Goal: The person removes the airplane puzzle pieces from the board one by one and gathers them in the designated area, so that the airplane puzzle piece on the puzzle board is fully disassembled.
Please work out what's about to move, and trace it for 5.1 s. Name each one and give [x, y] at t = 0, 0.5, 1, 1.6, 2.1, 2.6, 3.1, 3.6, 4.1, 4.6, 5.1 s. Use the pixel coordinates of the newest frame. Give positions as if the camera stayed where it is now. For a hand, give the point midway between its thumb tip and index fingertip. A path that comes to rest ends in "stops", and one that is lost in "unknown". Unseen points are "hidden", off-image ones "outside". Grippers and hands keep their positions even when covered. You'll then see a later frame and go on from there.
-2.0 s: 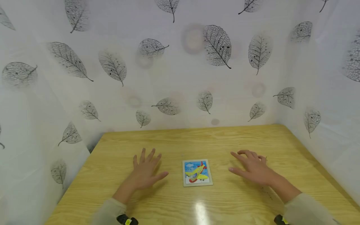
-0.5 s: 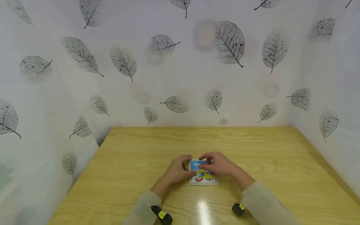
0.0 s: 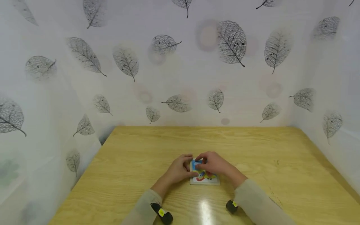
blue puzzle piece with white cloud: [196, 164] [194, 165] [195, 165] [196, 164] [212, 160] [220, 160] stops
left hand: [196, 165] [195, 165] [195, 165] [195, 170] [195, 171] stops
right hand: [195, 165] [194, 166] [194, 166] [197, 163] [212, 157] [219, 159] [219, 160] [210, 157] [197, 162] stops

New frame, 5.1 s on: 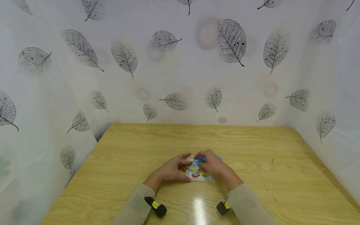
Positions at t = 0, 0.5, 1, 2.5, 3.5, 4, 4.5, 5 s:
blue sky puzzle piece: [201, 159] [199, 160] [199, 160] [225, 156] [229, 159] stops
right hand: [196, 162] [201, 158] [201, 159] [227, 154] [230, 158] [232, 154] [226, 152] [214, 155]

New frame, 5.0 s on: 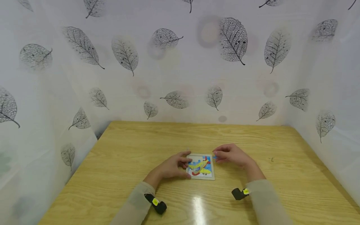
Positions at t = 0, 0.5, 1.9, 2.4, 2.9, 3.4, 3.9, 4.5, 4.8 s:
puzzle piece with red airplane tail: [207, 159] [207, 159] [206, 159] [206, 157] [210, 158] [214, 156] [222, 154] [237, 153] [243, 155]
right hand: [214, 153] [204, 158] [202, 162] [204, 156] [209, 155] [214, 154] [225, 151] [239, 150] [244, 152]

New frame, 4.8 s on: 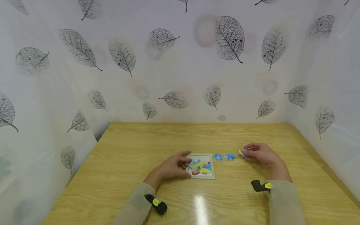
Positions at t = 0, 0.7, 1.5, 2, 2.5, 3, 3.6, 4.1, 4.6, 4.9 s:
right hand: [243, 150] [244, 155] [236, 147] [227, 149] [215, 155] [202, 161] [195, 164] [194, 163] [195, 162] [198, 162]

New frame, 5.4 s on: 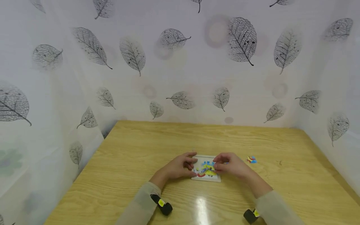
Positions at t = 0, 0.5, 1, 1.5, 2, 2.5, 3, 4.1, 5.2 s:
blue puzzle piece with yellow wing: [209, 166] [224, 165] [223, 166] stops
puzzle piece with yellow fuselage: [206, 167] [206, 167] [206, 167] [206, 167] [206, 167] [206, 167] [206, 167] [208, 164] [221, 165]
right hand: [214, 165] [226, 166] [225, 168] [226, 169] [225, 168] [214, 166] [206, 164] [207, 164] [222, 164]

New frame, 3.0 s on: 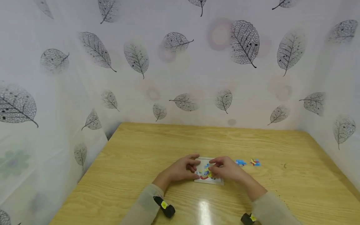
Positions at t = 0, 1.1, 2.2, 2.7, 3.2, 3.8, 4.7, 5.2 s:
puzzle piece with yellow fuselage: [208, 169] [211, 166] [224, 167] [234, 167] [240, 169] [241, 171] hidden hidden
right hand: [209, 166] [210, 166] [225, 166] [236, 166] [242, 169] [243, 171] [226, 170] [218, 172]

